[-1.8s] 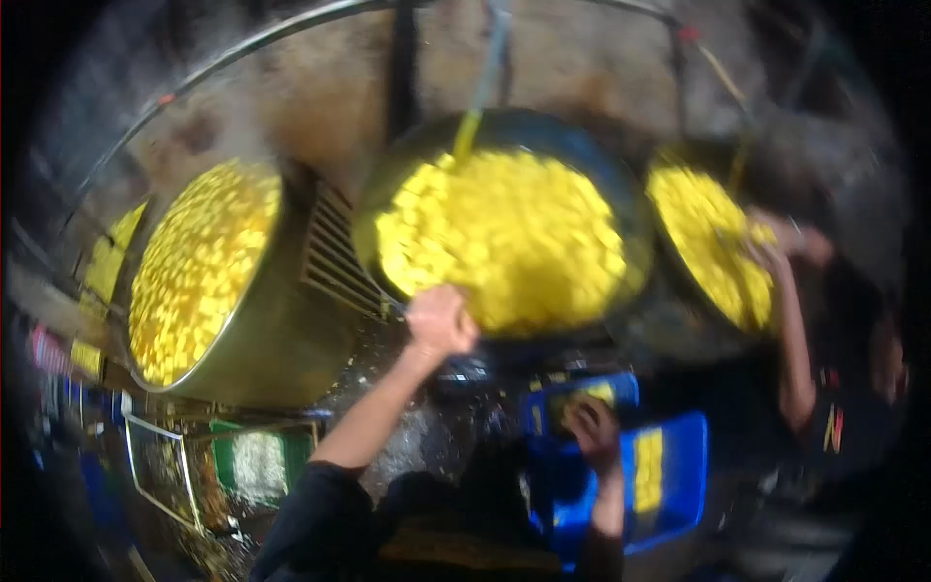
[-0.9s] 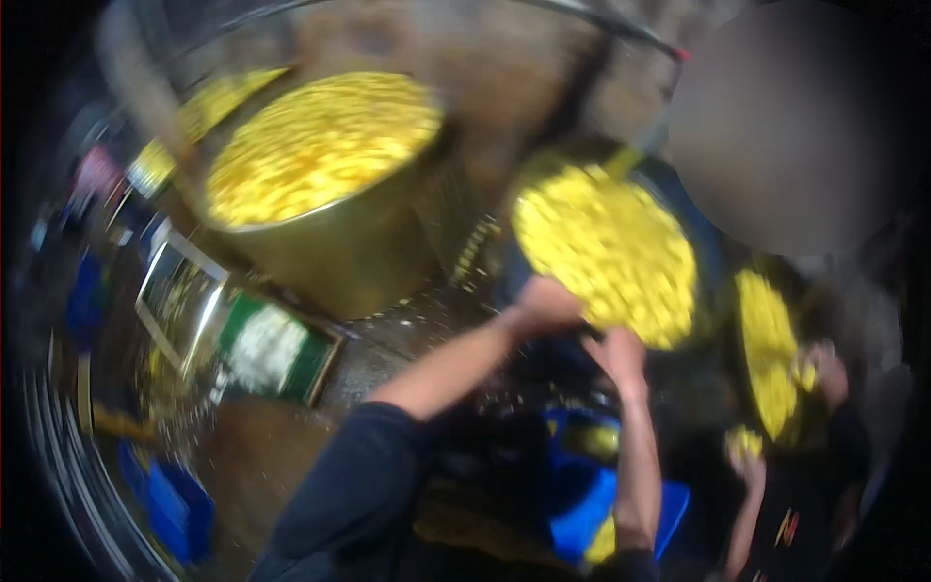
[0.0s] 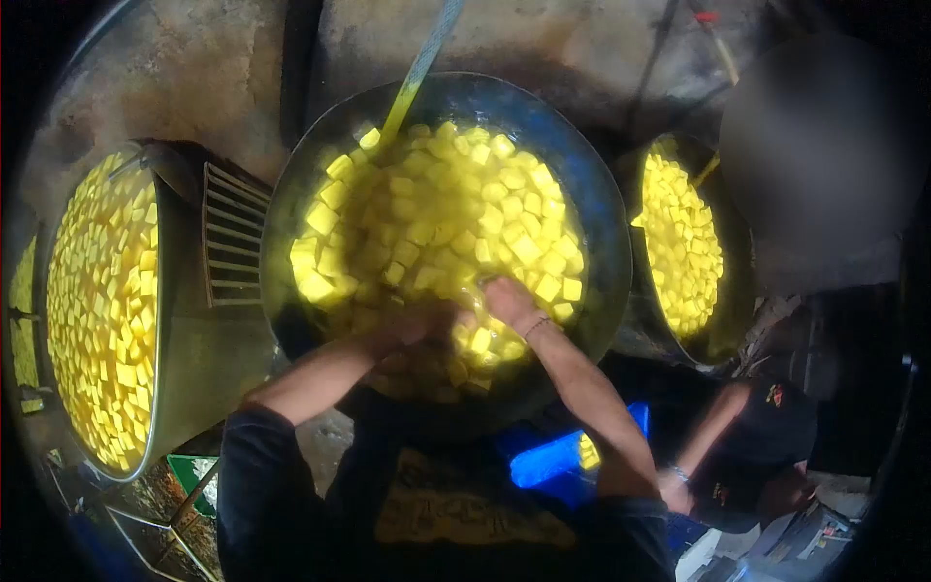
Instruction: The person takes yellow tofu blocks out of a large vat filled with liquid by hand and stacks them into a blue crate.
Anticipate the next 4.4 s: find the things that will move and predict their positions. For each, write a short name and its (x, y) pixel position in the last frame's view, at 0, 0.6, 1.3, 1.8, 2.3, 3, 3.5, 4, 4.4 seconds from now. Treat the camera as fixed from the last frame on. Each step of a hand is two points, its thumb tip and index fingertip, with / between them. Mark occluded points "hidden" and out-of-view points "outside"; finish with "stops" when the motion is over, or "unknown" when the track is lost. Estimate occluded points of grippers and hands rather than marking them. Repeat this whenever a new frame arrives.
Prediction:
stack of yellow tofu blocks: hidden (509, 240) (483, 219) (462, 204) (469, 204) (428, 216) (427, 225) (643, 321) (667, 457)
left hand: (465, 334)/(472, 322) (477, 314)/(476, 298) (463, 244)/(445, 225) (441, 195)/(448, 189) (448, 205)/(462, 198) (416, 210)/(433, 198) (410, 209)/(429, 198) (618, 274)/(633, 281) (681, 412)/(680, 421)
right hand: (488, 297)/(487, 292) (504, 241)/(502, 241) (448, 187)/(444, 167) (491, 207)/(493, 193) (465, 204)/(480, 178) (472, 206)/(467, 182) (506, 235)/(508, 199) (659, 360)/(676, 346) (663, 467)/(683, 436)

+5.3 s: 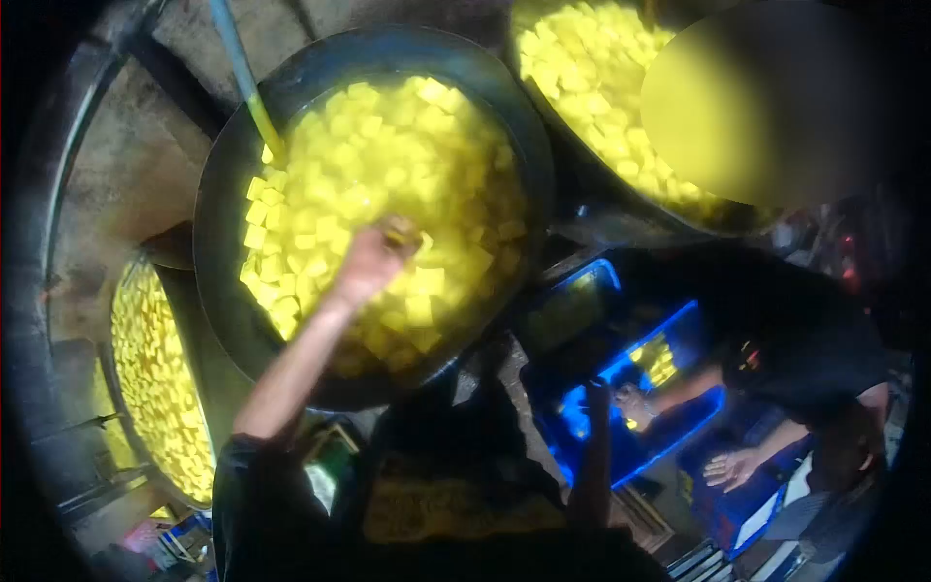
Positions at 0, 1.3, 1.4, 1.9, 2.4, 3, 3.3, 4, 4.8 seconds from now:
stack of yellow tofu blocks: hidden (336, 177) (333, 169) (325, 177) (237, 225) (428, 256) (633, 439) hidden hidden
left hand: (419, 234)/(415, 214) (333, 171)/(343, 160) (322, 163)/(333, 152) (317, 168)/(328, 153) (228, 208)/(232, 196) (395, 173)/(454, 166) (651, 363)/(659, 372) (608, 414)/(610, 401) (565, 371)/(573, 333)
right hand: (598, 371)/(603, 366) (368, 134)/(378, 119) (355, 138)/(361, 127) (309, 172)/(318, 145) (304, 199)/(305, 184) (408, 318)/(407, 187) (624, 443)/(634, 411) (565, 401)/(565, 399) (548, 401)/(548, 396)

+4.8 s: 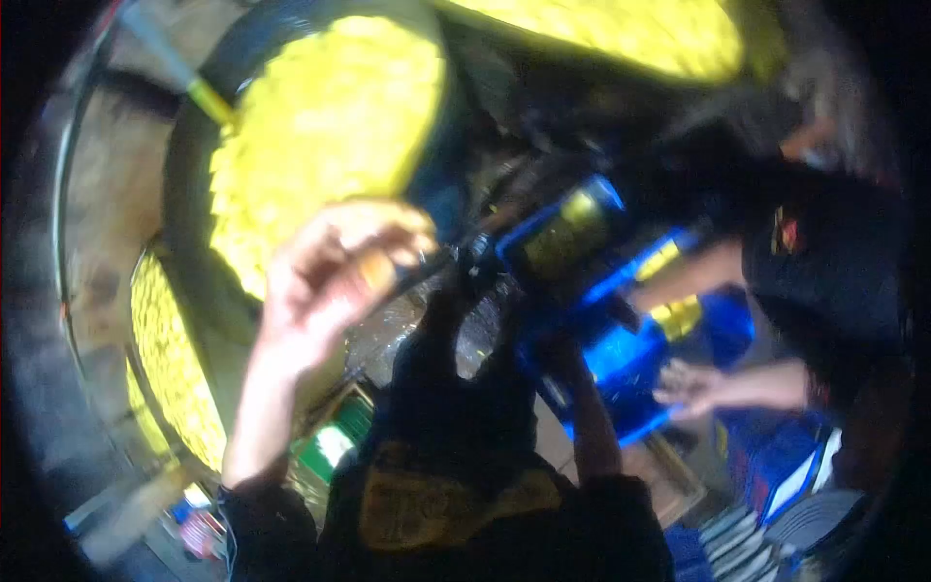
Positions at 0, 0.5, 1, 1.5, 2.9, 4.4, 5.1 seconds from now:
left hand: (386, 275)/(399, 219) (364, 211)/(360, 184) (294, 175)/(303, 156) (292, 148)/(293, 125) (212, 159)/(212, 153) (293, 111)/(278, 76) (345, 215)/(347, 196)
right hand: (542, 343)/(543, 337) (291, 190)/(285, 170) (321, 145)/(316, 138) (297, 100)/(296, 88) (220, 145)/(224, 133) (548, 325)/(554, 323) (355, 121)/(342, 110)

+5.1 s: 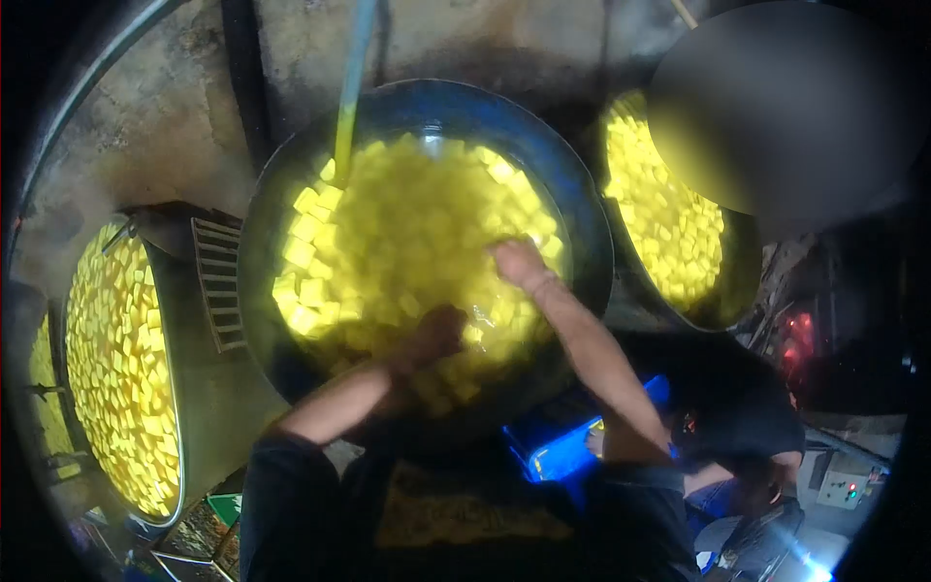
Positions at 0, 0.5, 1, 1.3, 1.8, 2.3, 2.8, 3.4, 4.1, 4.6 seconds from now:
stack of yellow tofu blocks: hidden hidden (431, 199) (417, 223) (366, 229) (347, 236) (627, 353) (552, 479) hidden hidden
left hand: (462, 340)/(463, 324) (447, 229)/(443, 218) (426, 219)/(427, 209) (401, 214)/(409, 202) (338, 222)/(350, 205) (325, 220)/(335, 202) (605, 284)/(636, 292) (624, 388)/(621, 340) (450, 350)/(460, 326) (434, 322)/(437, 312)
right hand: (499, 266)/(485, 247) (434, 180)/(437, 176) (445, 194)/(443, 182) (422, 231)/(426, 213) (368, 186)/(384, 187) (393, 227)/(393, 212) (614, 382)/(625, 323) (549, 449)/(550, 450) (542, 338)/(542, 317) (486, 287)/(485, 286)

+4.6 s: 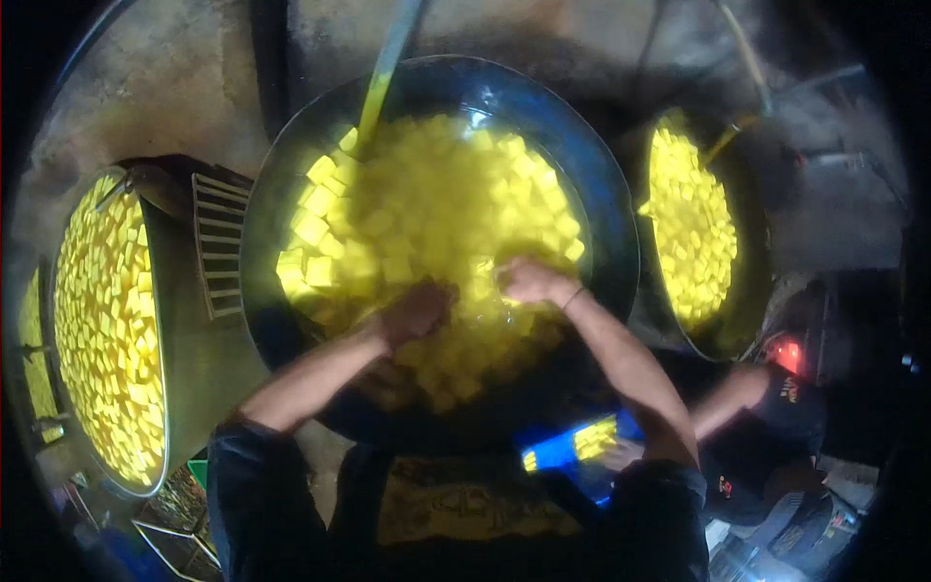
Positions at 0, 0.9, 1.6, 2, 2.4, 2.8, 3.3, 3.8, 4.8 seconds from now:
stack of yellow tofu blocks: hidden (449, 237) (419, 223) (305, 229) (460, 255) (681, 414) (579, 427) hidden hidden
left hand: (449, 317)/(453, 307) (447, 248)/(445, 227) (398, 204)/(415, 194) (329, 209)/(304, 204) (433, 211)/(453, 210) (680, 351)/(694, 370) (679, 386)/(677, 361) (595, 298)/(578, 263) (420, 276)/(431, 248)
right hand: (507, 286)/(505, 283) (458, 194)/(452, 175) (416, 215)/(418, 191) (371, 237)/(364, 213) (476, 291)/(486, 245) (671, 435)/(687, 372) (571, 424)/(570, 423) (538, 425)/(544, 426) (505, 229)/(502, 220)

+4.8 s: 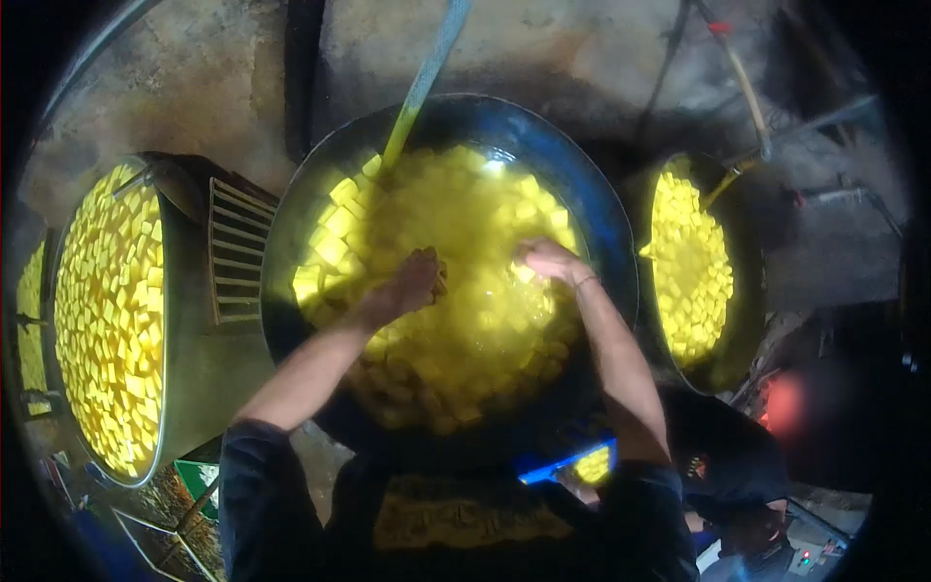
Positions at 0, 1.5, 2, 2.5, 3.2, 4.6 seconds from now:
stack of yellow tofu blocks: hidden (411, 241) (369, 249) (573, 331) (565, 484) hidden
left hand: (432, 302)/(444, 277) (395, 229)/(412, 214) (348, 235)/(364, 221) (562, 293)/(585, 294) (634, 412)/(634, 380) (439, 351)/(442, 344)
right hand: (515, 264)/(512, 255) (413, 228)/(418, 215) (447, 267)/(445, 251) (572, 353)/(603, 309) (554, 478)/(555, 481) (475, 278)/(479, 270)

